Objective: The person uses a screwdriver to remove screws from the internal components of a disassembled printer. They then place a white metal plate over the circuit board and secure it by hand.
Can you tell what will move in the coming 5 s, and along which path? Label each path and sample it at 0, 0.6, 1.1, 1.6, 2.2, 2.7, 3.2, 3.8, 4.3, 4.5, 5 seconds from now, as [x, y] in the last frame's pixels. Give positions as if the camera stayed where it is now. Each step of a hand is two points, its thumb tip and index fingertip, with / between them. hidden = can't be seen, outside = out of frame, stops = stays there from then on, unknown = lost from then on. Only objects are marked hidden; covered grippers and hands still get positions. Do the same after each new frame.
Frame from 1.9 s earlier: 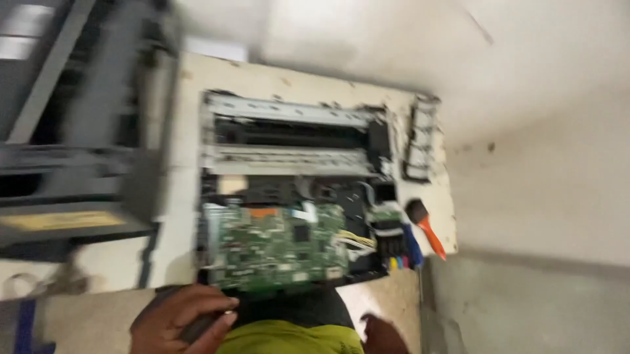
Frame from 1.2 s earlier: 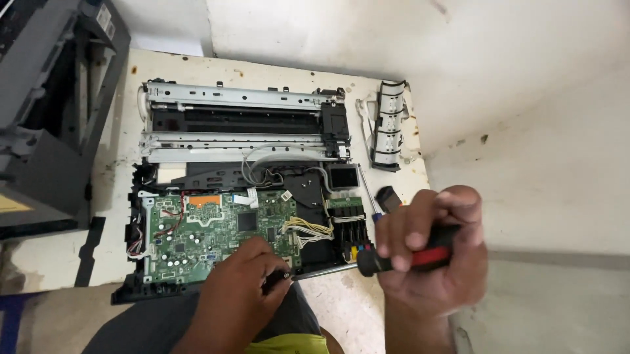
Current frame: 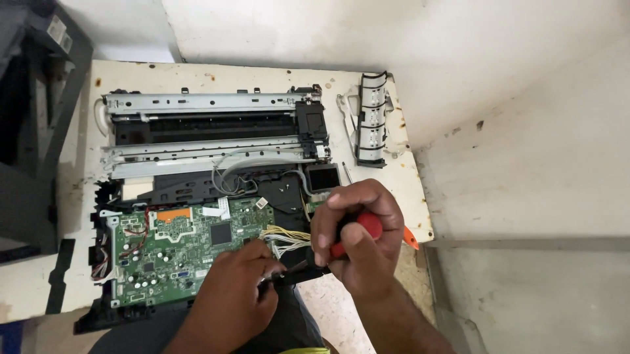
red and black screwdriver: [346, 241] [329, 234] [328, 236] [331, 242] [335, 255] [331, 264] [325, 257] [281, 292] [295, 276] [288, 271] [294, 272]
left hand: [272, 288]/[286, 271] [264, 285]/[282, 277] [266, 279]/[286, 266] [271, 279]/[283, 267] [273, 276]/[284, 274] [272, 276]/[283, 272] [271, 276]/[284, 273] [271, 277]/[285, 267] [305, 294]/[303, 258] [299, 293]/[316, 250] [301, 307]/[307, 258]
right hand: [350, 226]/[335, 210] [328, 227]/[314, 213] [326, 224]/[311, 213] [330, 236]/[316, 221] [343, 264]/[327, 239] [346, 270]/[331, 250] [337, 262]/[324, 244] [321, 327]/[280, 268] [287, 296]/[311, 246] [301, 296]/[289, 264] [276, 313]/[316, 270]

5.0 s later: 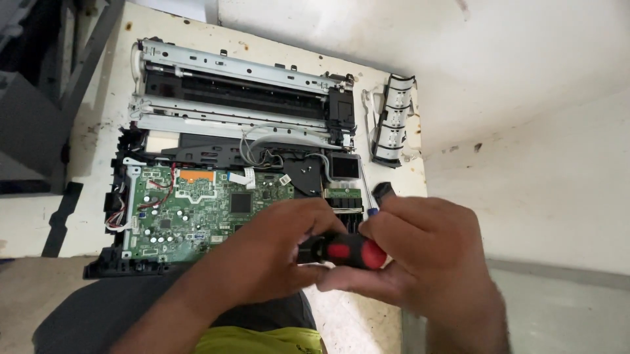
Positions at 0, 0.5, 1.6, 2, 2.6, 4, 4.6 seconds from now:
red and black screwdriver: [335, 251] [329, 248] [341, 257] [338, 262] [340, 261] [453, 251] [443, 254]
left hand: [329, 286]/[343, 240] [332, 273]/[334, 241] [331, 280]/[338, 250] [324, 272]/[339, 250] [325, 268]/[339, 249] [288, 170]/[292, 178] [305, 171]/[300, 173]
right hand: [323, 285]/[366, 250] [339, 294]/[377, 255] [323, 291]/[393, 276] [314, 284]/[373, 273] [329, 284]/[351, 248] [477, 283]/[463, 253] [467, 281]/[455, 256]

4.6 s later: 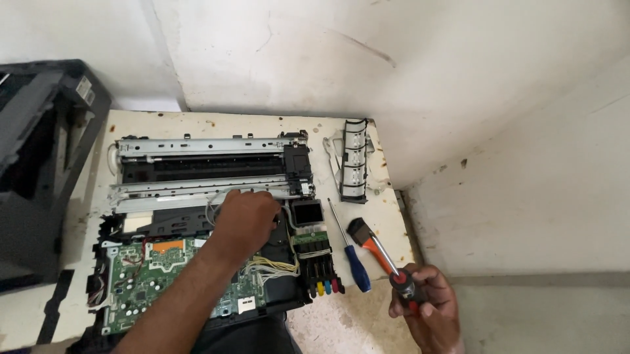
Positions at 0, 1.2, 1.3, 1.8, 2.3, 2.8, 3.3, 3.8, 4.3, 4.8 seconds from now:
red and black screwdriver: [402, 281] [358, 274] [353, 278] [349, 285] [345, 288] [325, 286] [299, 279] [291, 232] [294, 219] [260, 219]
left hand: [272, 221]/[266, 224] [250, 281]/[256, 273] [257, 284]/[255, 277] [265, 289]/[261, 274] [265, 288]/[262, 275] [265, 286]/[261, 271] [260, 274]/[256, 267] [247, 245]/[256, 238] [246, 240]/[258, 239] [243, 242]/[251, 233]
right hand: [424, 306]/[416, 281] [387, 286]/[410, 256] [375, 291]/[399, 260] [367, 302]/[386, 267] [361, 306]/[379, 269] [342, 307]/[356, 261] [298, 293]/[310, 251] [290, 244]/[298, 207] [295, 229]/[304, 194] [253, 233]/[259, 190]

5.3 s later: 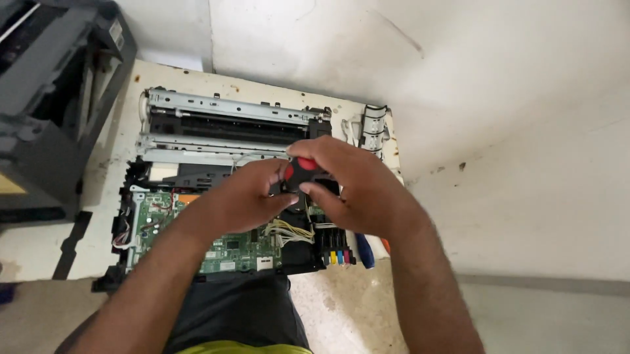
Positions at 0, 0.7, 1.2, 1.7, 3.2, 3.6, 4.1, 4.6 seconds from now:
red and black screwdriver: [297, 173] [309, 179] [305, 180] [309, 188] [342, 188] [402, 207] [387, 249] [353, 243]
left hand: [294, 195]/[299, 176] [316, 199]/[316, 196] [316, 208]/[322, 185] [314, 203]/[320, 188] [295, 225]/[292, 204] [282, 211]/[281, 204] [281, 218]/[283, 210] [285, 251]/[295, 256]
right hand: [302, 182]/[299, 138] [307, 196]/[319, 159] [314, 188]/[309, 169] [338, 180]/[313, 173] [329, 184]/[344, 169] [390, 202]/[398, 189] [392, 247]/[399, 234] [348, 243]/[353, 235]

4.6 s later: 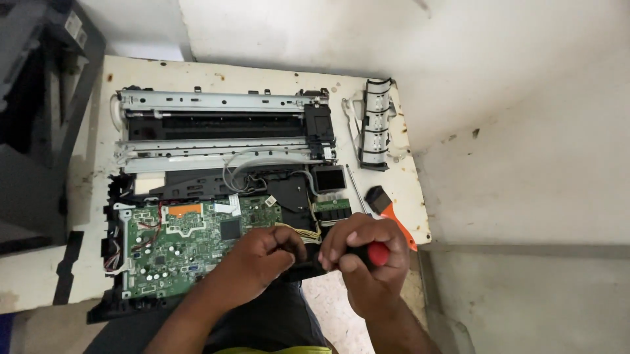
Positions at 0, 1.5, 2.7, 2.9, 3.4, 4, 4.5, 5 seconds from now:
red and black screwdriver: [352, 256] [335, 265] [321, 279] [309, 281] [310, 276] [300, 261] [295, 255] [316, 266]
left hand: [284, 253]/[295, 258] [305, 269]/[311, 270] [299, 271]/[304, 273] [300, 261]/[301, 257] [299, 181]/[289, 183] [303, 284]/[331, 236] [320, 278]/[311, 255] [322, 284]/[316, 255]
right hand: [346, 257]/[353, 244] [325, 272]/[334, 257] [340, 305]/[338, 264] [331, 308]/[323, 274] [340, 312]/[333, 267] [317, 284]/[303, 264] [298, 275]/[315, 248] [322, 281]/[301, 245]

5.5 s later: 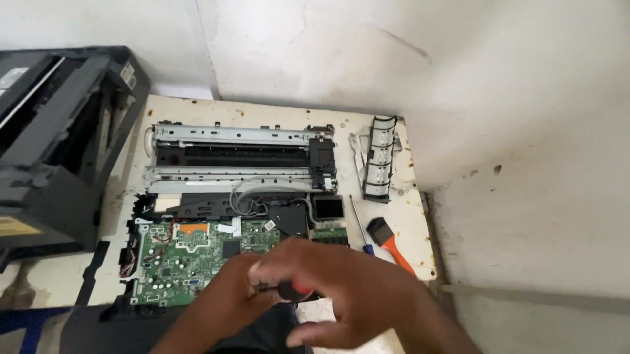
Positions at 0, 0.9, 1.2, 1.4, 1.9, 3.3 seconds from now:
red and black screwdriver: [291, 289] [270, 255] [283, 248] [286, 253] [309, 266] [420, 288]
left hand: [283, 288]/[282, 297] [275, 286]/[279, 286] [282, 294]/[278, 279] [273, 296]/[274, 286] [281, 294]/[288, 290] [271, 287]/[279, 289]
right hand: [294, 321]/[257, 288] [274, 272]/[249, 252] [271, 281]/[283, 233] [296, 258]/[268, 233] [322, 277]/[294, 260] [499, 272]/[458, 278]

